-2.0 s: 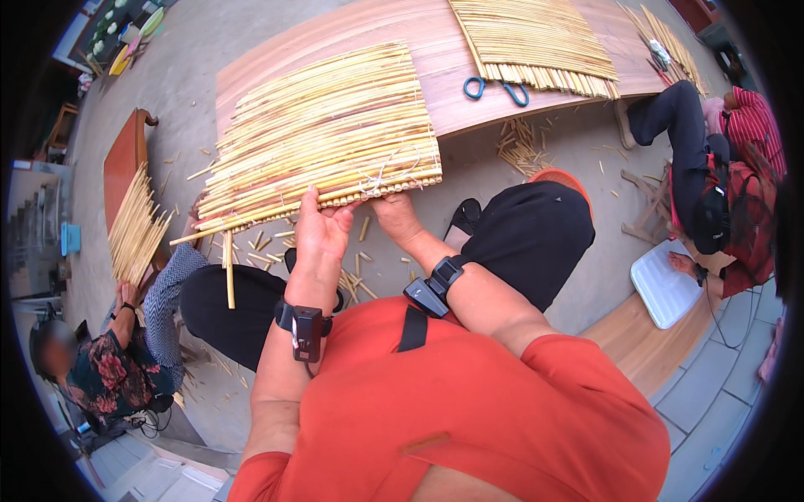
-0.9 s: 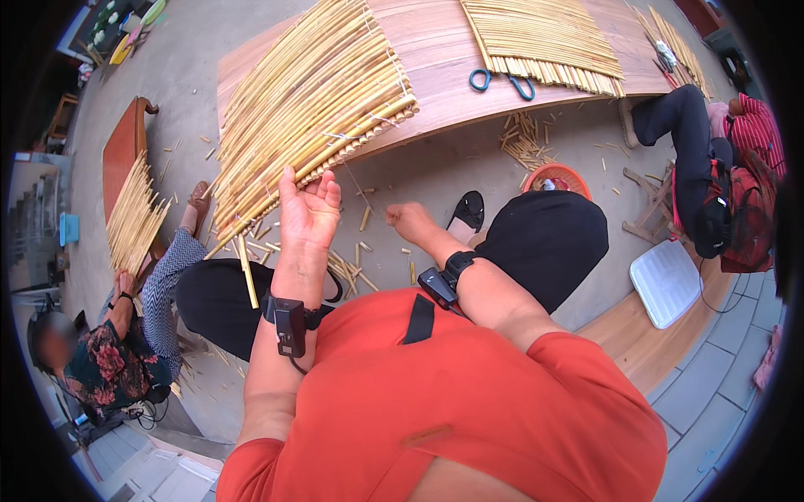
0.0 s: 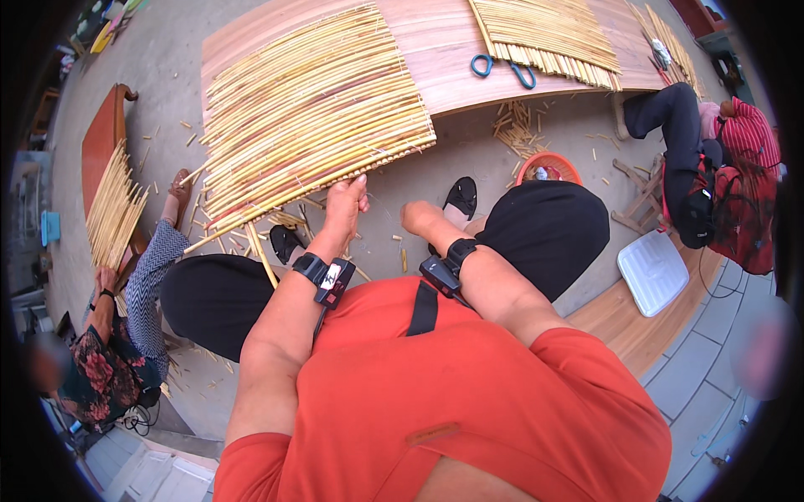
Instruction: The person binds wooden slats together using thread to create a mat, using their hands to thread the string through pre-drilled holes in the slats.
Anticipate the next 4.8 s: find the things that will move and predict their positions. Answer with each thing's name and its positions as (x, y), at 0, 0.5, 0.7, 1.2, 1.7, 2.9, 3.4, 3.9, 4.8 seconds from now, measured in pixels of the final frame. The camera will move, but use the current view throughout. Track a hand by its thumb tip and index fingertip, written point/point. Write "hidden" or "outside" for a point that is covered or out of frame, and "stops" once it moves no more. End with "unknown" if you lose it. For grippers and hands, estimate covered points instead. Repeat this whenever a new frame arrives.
woven reed slat mat: (312, 115) (321, 100) (315, 98) (313, 94) (297, 40) (306, 13) (306, 16) (311, 19) (304, 35)
needle with white thread: (382, 203) (380, 204) (380, 194) (380, 181) (434, 67) hidden outside outside (422, 9)
left hand: (364, 174)/(360, 186) (350, 172)/(348, 173) (336, 207)/(329, 198) (313, 161)/(317, 130) (267, 27)/outside outside outside outside outside
right hand: (406, 218)/(408, 219) (407, 197)/(406, 197) (404, 192)/(404, 192) (386, 194)/(391, 196) (459, 51)/(463, 53) unknown

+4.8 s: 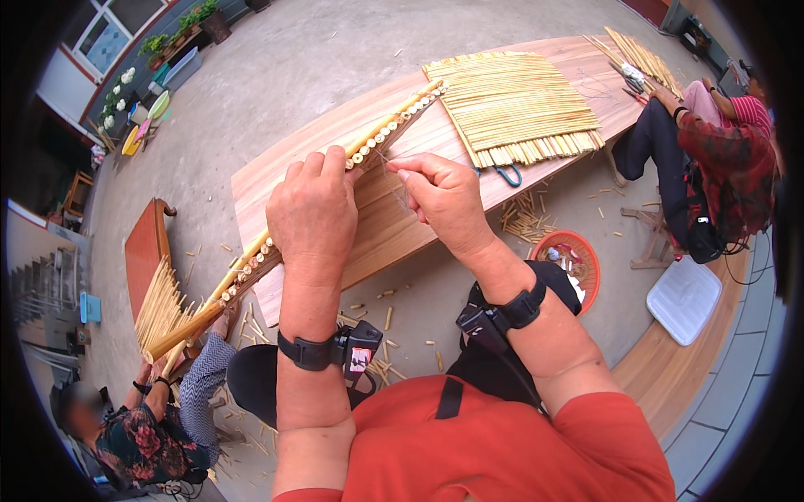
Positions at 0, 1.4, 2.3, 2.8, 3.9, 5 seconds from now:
woven reed slat mat: (314, 195) (322, 198) (325, 196) (331, 192) (330, 205) (334, 210)
needle with white thread: (391, 173) (376, 155) (373, 157) (372, 157) (383, 162) (385, 170)
right hand: (403, 173)/(387, 166) (389, 161)/(383, 153) (386, 156)/(378, 152) (381, 160)/(374, 156) (395, 166)/(385, 156) (393, 171)/(384, 174)

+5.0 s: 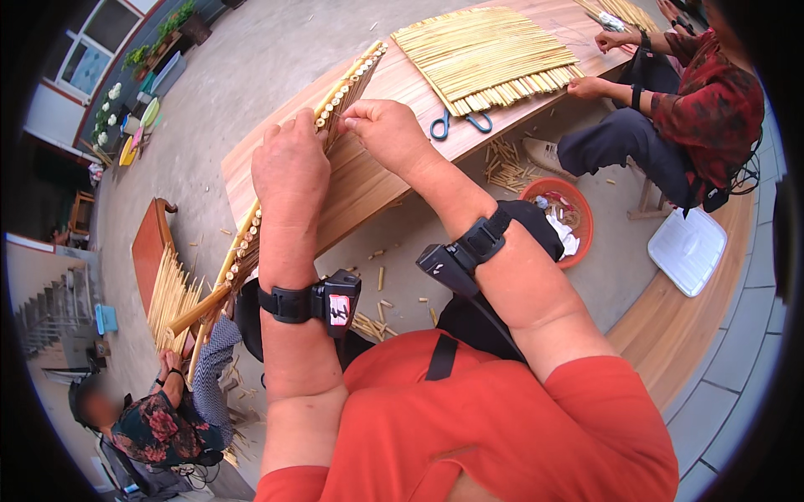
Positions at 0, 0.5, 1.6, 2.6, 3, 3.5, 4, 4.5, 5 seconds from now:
woven reed slat mat: (295, 163) (296, 161) (306, 163) (291, 189) (290, 181) (293, 177) (301, 184) (308, 195) (297, 198)
needle with white thread: (339, 122) (340, 115) (343, 117) (341, 144) (334, 129) (339, 122) (336, 132) (364, 158) (346, 153)
left hand: (318, 134)/(306, 125) (317, 131)/(309, 122) (324, 135)/(320, 111) (319, 164)/(315, 136) (313, 152)/(306, 123) (318, 141)/(314, 118) (326, 160)/(325, 137) (349, 180)/(351, 156) (343, 151)/(338, 152)
right hand: (346, 122)/(340, 127) (349, 115)/(349, 123) (345, 110)/(345, 115) (349, 137)/(352, 149) (337, 129)/(340, 135) (339, 117)/(344, 123) (342, 116)/(353, 136) (362, 142)/(366, 158) (353, 148)/(358, 165)

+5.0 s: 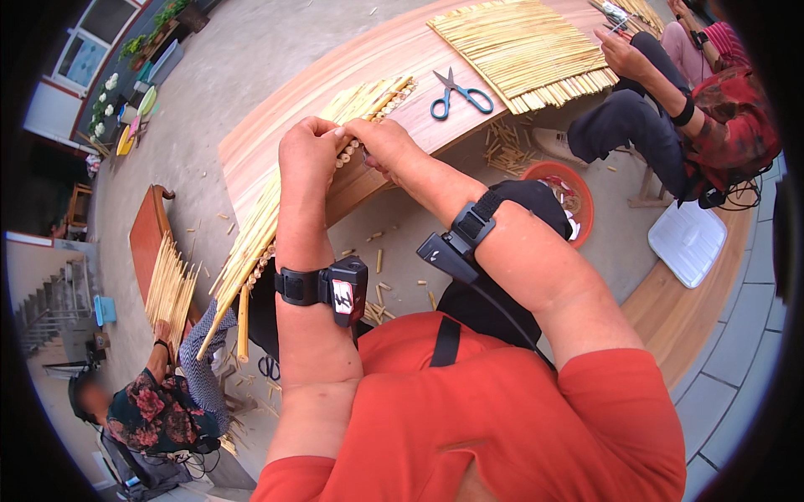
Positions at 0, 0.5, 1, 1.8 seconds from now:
woven reed slat mat: (291, 178) (293, 176) (290, 175) (304, 149)
needle with white thread: (342, 132) (342, 130) (343, 130) (361, 106)
left hand: (338, 130)/(334, 132) (345, 129)/(338, 134) (337, 121)/(331, 129) (326, 122)/(328, 96)
right hand: (349, 127)/(354, 145) (353, 126)/(356, 148) (350, 119)/(356, 150) (358, 98)/(363, 105)

